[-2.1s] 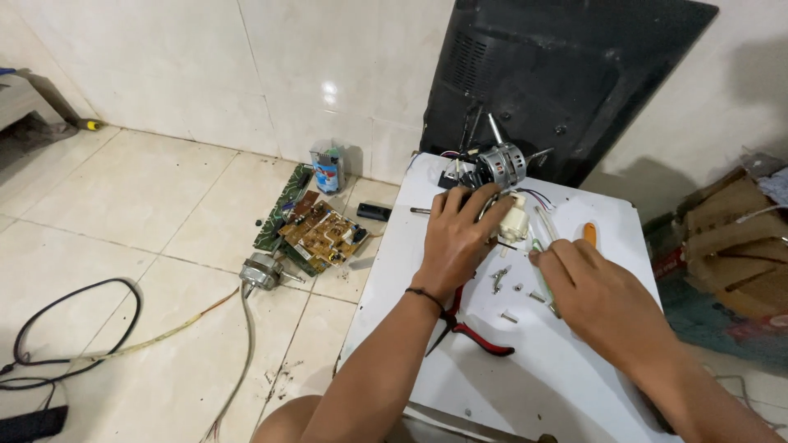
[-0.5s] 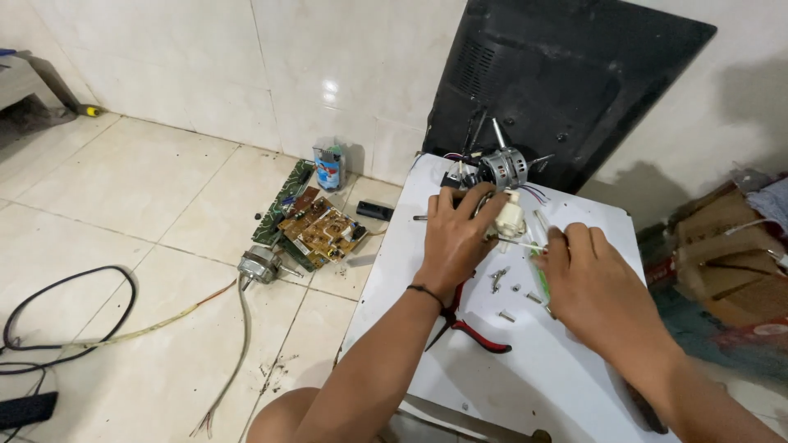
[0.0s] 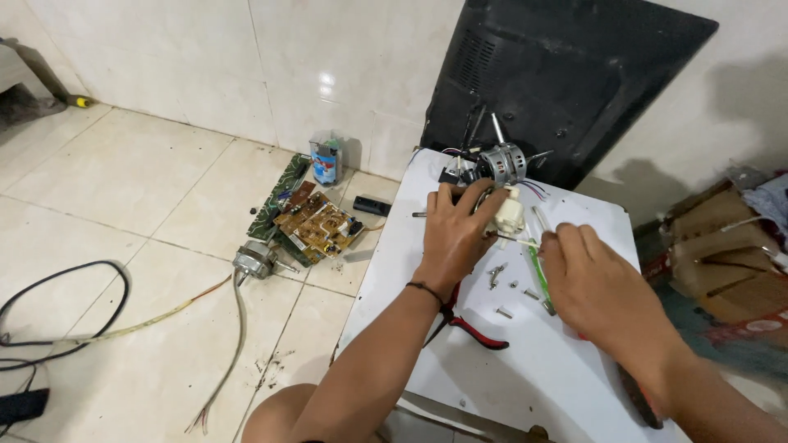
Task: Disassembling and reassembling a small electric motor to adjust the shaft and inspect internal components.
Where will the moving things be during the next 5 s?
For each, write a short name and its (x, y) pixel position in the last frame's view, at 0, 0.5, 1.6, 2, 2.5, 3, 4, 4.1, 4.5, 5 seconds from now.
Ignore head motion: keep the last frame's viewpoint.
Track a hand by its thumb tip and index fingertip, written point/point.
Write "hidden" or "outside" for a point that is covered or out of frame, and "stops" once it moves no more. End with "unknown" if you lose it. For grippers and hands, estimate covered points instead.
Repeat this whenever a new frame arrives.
electric fan motor with copper windings: (478, 206) (477, 205) (480, 211) (498, 213) (526, 212) (496, 208) (422, 191) (423, 192) (424, 193) (429, 192)
white plastic gearbox: (510, 214) (508, 215) (508, 216) (520, 226) (564, 231) (514, 237) (449, 206) (451, 208) (452, 208) (458, 213)
red-handled screwdriver: (531, 244) (531, 241) (582, 228) (541, 211) (614, 213) (564, 229) (475, 257) (474, 258) (475, 258) (474, 265)
left hand: (490, 231)/(506, 191) (490, 230)/(504, 190) (494, 229)/(503, 186) (501, 246)/(522, 190) (517, 235)/(501, 187) (496, 192)/(476, 188) (408, 181)/(388, 193) (409, 182)/(388, 194) (412, 184)/(391, 196) (420, 185)/(396, 190)
right hand: (553, 263)/(550, 233) (558, 257)/(549, 242) (563, 229)/(544, 224) (507, 234)/(500, 236) (553, 231)/(546, 235) (490, 269)/(529, 208) (490, 265)/(479, 278) (489, 266)/(476, 277) (489, 269)/(472, 276) (486, 265)/(482, 287)

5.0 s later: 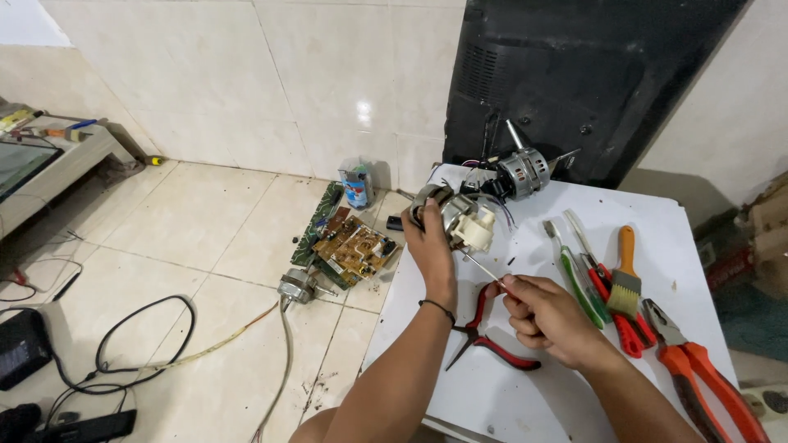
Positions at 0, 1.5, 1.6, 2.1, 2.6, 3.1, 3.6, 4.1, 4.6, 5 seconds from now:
electric fan motor with copper windings: (443, 210) (459, 212) stops
white plastic gearbox: (474, 228) (497, 222) (497, 223) (504, 225) stops
red-handled screwdriver: (496, 279) (519, 262) (521, 261) (527, 263) stops
left hand: (430, 205)/(413, 210) (453, 200)/(433, 206) (454, 200)/(435, 205) (463, 200)/(440, 204) (468, 202)/(442, 205) (469, 202)/(443, 205) (466, 202)/(440, 205) stops
right hand: (509, 279)/(506, 301) (530, 273)/(535, 265) (529, 273)/(537, 267) (536, 268)/(545, 262) (530, 274)/(538, 258) (546, 273)/(548, 267) (529, 276)/(537, 265) (536, 272)/(537, 262) stops

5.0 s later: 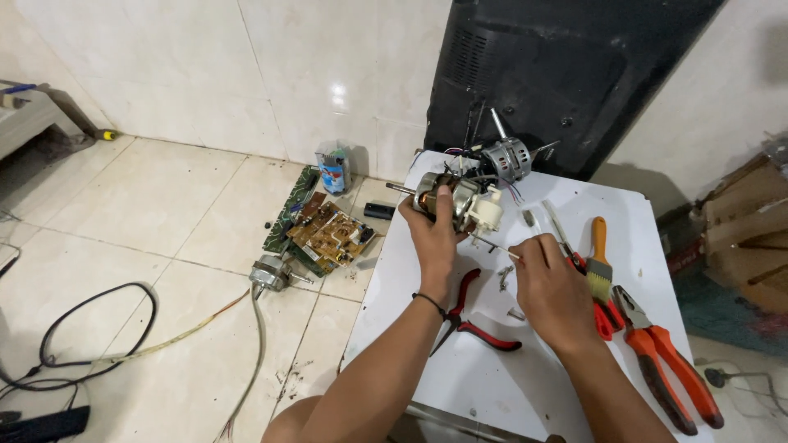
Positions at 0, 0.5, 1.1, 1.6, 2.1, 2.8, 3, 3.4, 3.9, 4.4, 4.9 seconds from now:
electric fan motor with copper windings: (446, 198) (475, 206) (444, 202) (454, 204) (470, 204) (465, 202) (468, 205) (467, 206) (443, 202) (462, 206) (454, 203)
white plastic gearbox: (485, 210) (519, 219) (479, 211) (472, 232) (487, 241) (493, 239) (496, 245) (495, 245) (537, 229) (576, 205) (578, 203)
red-handled screwdriver: (508, 253) (522, 265) (535, 263) (552, 253) (532, 283) (523, 275) (521, 275) (524, 273) (546, 233) (563, 201) (561, 203)
left hand: (445, 185)/(423, 194) (476, 192)/(454, 196) (430, 181)/(420, 191) (424, 188)/(434, 189) (441, 191)/(453, 181) (462, 199)/(434, 189) (471, 198)/(452, 185) (465, 193)/(442, 181) (421, 174)/(399, 187) (434, 185)/(439, 181) (446, 191)/(426, 185)
right hand: (516, 257)/(517, 252) (499, 252)/(500, 237) (536, 263)/(525, 255) (506, 260)/(515, 228) (494, 267)/(511, 231) (481, 275)/(509, 226) (484, 267)/(509, 240) (485, 267)/(512, 246) (543, 244)/(541, 221) (568, 218)/(592, 197) (572, 211)/(589, 194)

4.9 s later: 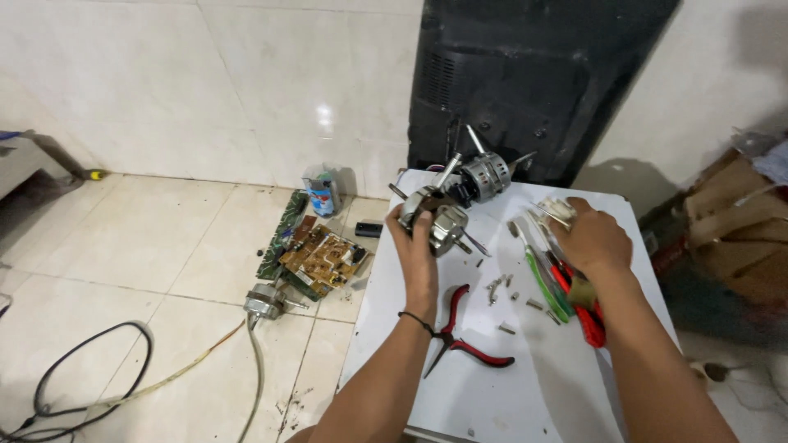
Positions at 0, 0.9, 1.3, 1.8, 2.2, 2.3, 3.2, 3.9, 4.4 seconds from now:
electric fan motor with copper windings: (436, 221) (472, 226) (474, 235) (468, 234) (467, 234) (468, 237) (475, 237) stops
red-handled screwdriver: (542, 212) (512, 250) (514, 261) (509, 263) (511, 263) (511, 263) (521, 248) (529, 236) (513, 256)
left hand: (427, 210)/(407, 205) (476, 219)/(454, 198) (481, 224)/(457, 201) (470, 220)/(451, 201) (469, 218)/(452, 200) (470, 218)/(452, 200) (476, 220)/(459, 204) (479, 221)/(458, 204) (485, 229)/(461, 206)
right hand: (553, 219)/(569, 201) (462, 266)/(487, 210) (460, 277)/(487, 219) (460, 275)/(488, 217) (458, 271)/(493, 214) (456, 272)/(492, 217) (472, 266)/(490, 250) (489, 248)/(503, 268) (474, 284)/(483, 246)

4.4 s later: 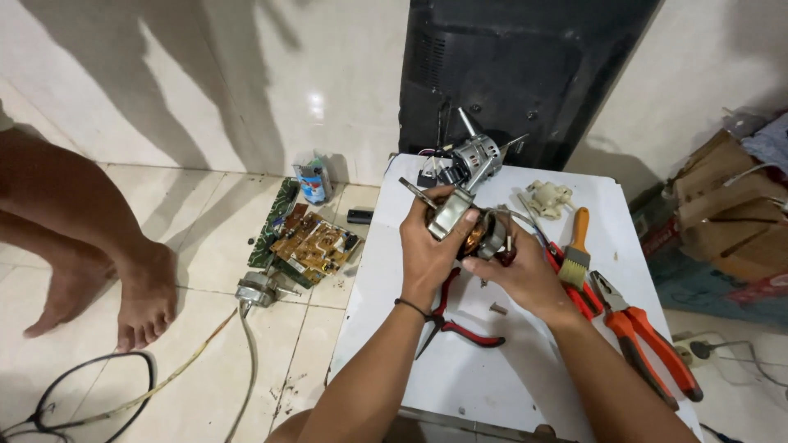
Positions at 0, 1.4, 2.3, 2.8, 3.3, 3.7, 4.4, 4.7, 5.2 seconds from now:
red-handled screwdriver: (508, 242) (521, 239) hidden hidden (513, 262) (511, 261) (501, 264) (513, 235) (506, 237)
left hand: (479, 215)/(455, 192) (480, 215)/(454, 192) (483, 213)/(453, 198) (478, 208)/(450, 201) (435, 205)/(432, 204) (438, 213)/(435, 212) (441, 210)/(435, 208) (485, 215)/(451, 201) (496, 223)/(452, 204)
right hand: (469, 271)/(478, 232) (479, 262)/(490, 241) (464, 264)/(491, 210) (459, 274)/(477, 246) (458, 271)/(489, 219) (455, 270)/(481, 208) (458, 277)/(486, 203) (454, 266)/(485, 206) (461, 269)/(482, 214)

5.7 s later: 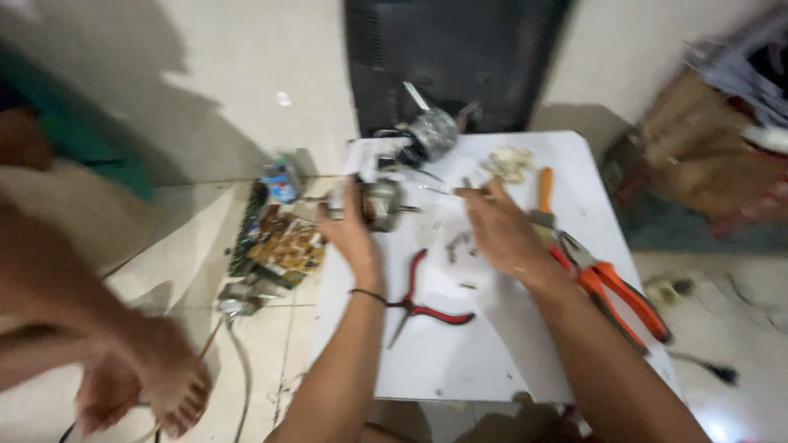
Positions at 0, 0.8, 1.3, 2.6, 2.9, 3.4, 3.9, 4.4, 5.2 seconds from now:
electric fan motor with copper windings: (368, 203) (423, 214) (422, 214) (431, 208) (441, 204) (432, 207) (433, 207) (471, 197) (478, 193)
red-handled screwdriver: (453, 193) (507, 244) hidden hidden hidden hidden hidden hidden hidden
left hand: (351, 178)/(331, 191) (420, 182)/(397, 181) (425, 190)/(395, 185) (427, 191)/(394, 186) (439, 193)/(399, 169) (420, 184)/(385, 171) (428, 190)/(386, 173) (414, 179)/(398, 153) (432, 201)/(435, 181)
right hand: (471, 207)/(463, 196) (435, 253)/(456, 190) (423, 255)/(443, 204) (445, 232)/(442, 217) (439, 230)/(450, 200) (423, 240)/(447, 193) (447, 202)/(444, 207) (467, 200)/(491, 179) (472, 229)/(486, 178)

